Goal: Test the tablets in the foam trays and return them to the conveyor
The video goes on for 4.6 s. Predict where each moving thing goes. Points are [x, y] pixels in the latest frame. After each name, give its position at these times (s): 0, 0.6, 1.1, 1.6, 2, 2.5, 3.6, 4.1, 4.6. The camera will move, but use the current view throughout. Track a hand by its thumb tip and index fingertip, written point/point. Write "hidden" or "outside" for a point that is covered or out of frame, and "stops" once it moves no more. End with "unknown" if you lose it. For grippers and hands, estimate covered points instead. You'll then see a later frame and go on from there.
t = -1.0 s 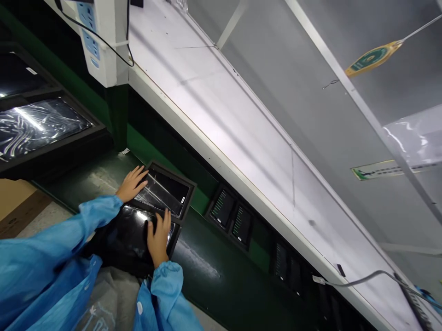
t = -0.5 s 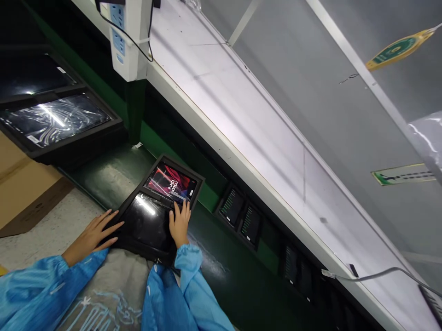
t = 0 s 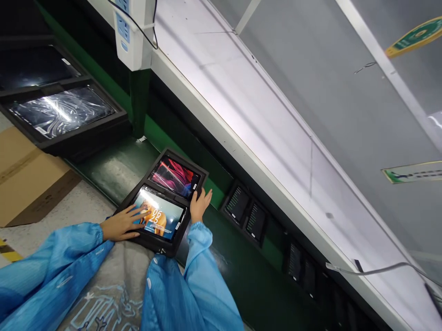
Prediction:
left hand: [139, 229]/[147, 223] [130, 215]/[128, 197] [134, 215]/[135, 194] [141, 199]/[144, 184] [144, 190]/[143, 180] [157, 172]/[153, 163] [164, 171]/[167, 163] [164, 170]/[165, 161] [137, 210]/[133, 186]
right hand: [198, 192]/[202, 189] [162, 199]/[164, 190] [168, 188]/[173, 182] [193, 197]/[206, 191] [195, 202]/[198, 198] [193, 191]/[198, 192] [192, 193]/[200, 190] [193, 190]/[201, 190] [189, 212]/[193, 209]

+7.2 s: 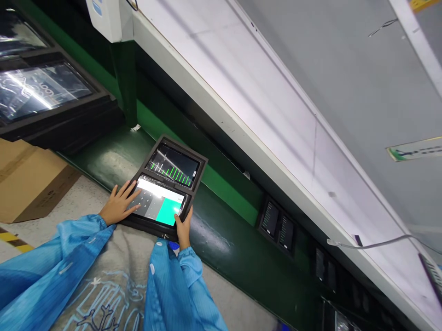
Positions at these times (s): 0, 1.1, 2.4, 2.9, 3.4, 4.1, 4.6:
black foam tray with two tablets: [166, 184] [166, 184] [170, 187] [225, 236] [233, 220] [252, 183] [252, 183]
left hand: [139, 205]/[142, 191] [146, 182]/[149, 172] [132, 192]/[139, 192] [174, 187]/[175, 184] [137, 185]/[139, 177] [169, 150]/[169, 149] [136, 172]/[132, 161]
right hand: [177, 215]/[191, 204] [171, 214]/[184, 204] [195, 216]/[190, 219] [222, 257]/[208, 251] unknown

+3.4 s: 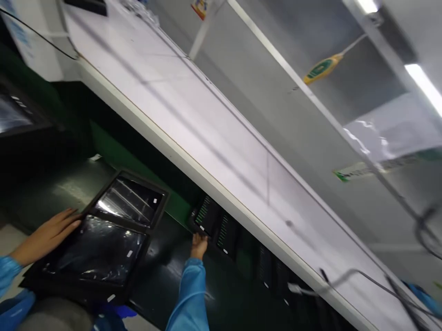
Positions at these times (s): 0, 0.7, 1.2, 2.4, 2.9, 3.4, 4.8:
black foam tray with two tablets: [186, 260] [196, 214] stops
left hand: [75, 223]/[83, 212] [127, 178]/[129, 177] [76, 206]/[75, 192] [70, 261]/[86, 252] [63, 246]/[66, 223] [64, 245]/[69, 225] [104, 193]/[104, 184]

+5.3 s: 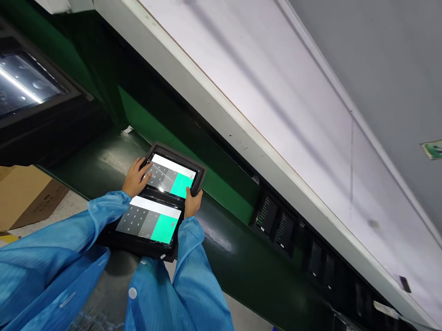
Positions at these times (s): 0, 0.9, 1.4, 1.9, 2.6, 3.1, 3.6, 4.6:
left hand: [150, 173]/[151, 164] [152, 171]/[150, 156] [152, 170]/[150, 157] [123, 216]/[121, 195] [125, 222]/[131, 206] [124, 218]/[128, 201] [125, 212]/[126, 194] [144, 194]/[147, 181]

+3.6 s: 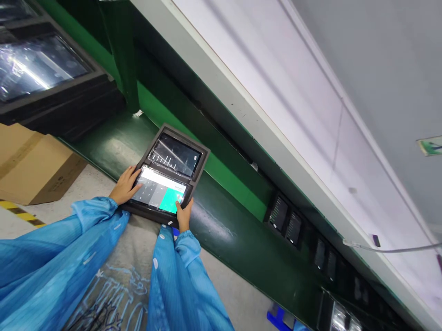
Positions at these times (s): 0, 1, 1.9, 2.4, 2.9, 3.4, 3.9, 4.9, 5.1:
black foam tray with two tablets: [168, 173] [168, 173] [168, 173] [177, 179] [215, 180] [260, 180] [253, 170] stops
left hand: [141, 183]/[141, 169] [157, 169]/[158, 159] [141, 170]/[143, 160] [144, 184]/[149, 183] [161, 179]/[162, 171] [150, 167]/[150, 160] [172, 143]/[173, 139] [140, 178]/[139, 167] [136, 192]/[134, 177]
right hand: [178, 202]/[189, 194] [155, 208]/[156, 199] [179, 202]/[188, 198] [198, 218]/[194, 219] unknown

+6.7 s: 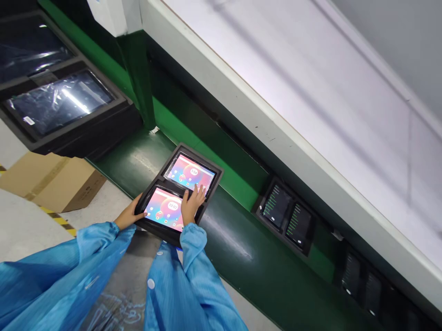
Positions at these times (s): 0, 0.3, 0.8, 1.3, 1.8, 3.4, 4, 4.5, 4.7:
left hand: [147, 211]/[143, 193] [145, 204]/[143, 192] [167, 174]/[164, 165] [174, 166]/[169, 155] [178, 170]/[178, 161] [152, 194]/[149, 178] [144, 210]/[147, 194] [152, 211]/[158, 202] [150, 210]/[155, 199]
right hand: [188, 191]/[194, 184] [202, 204]/[210, 200] [209, 188]/[216, 186] stops

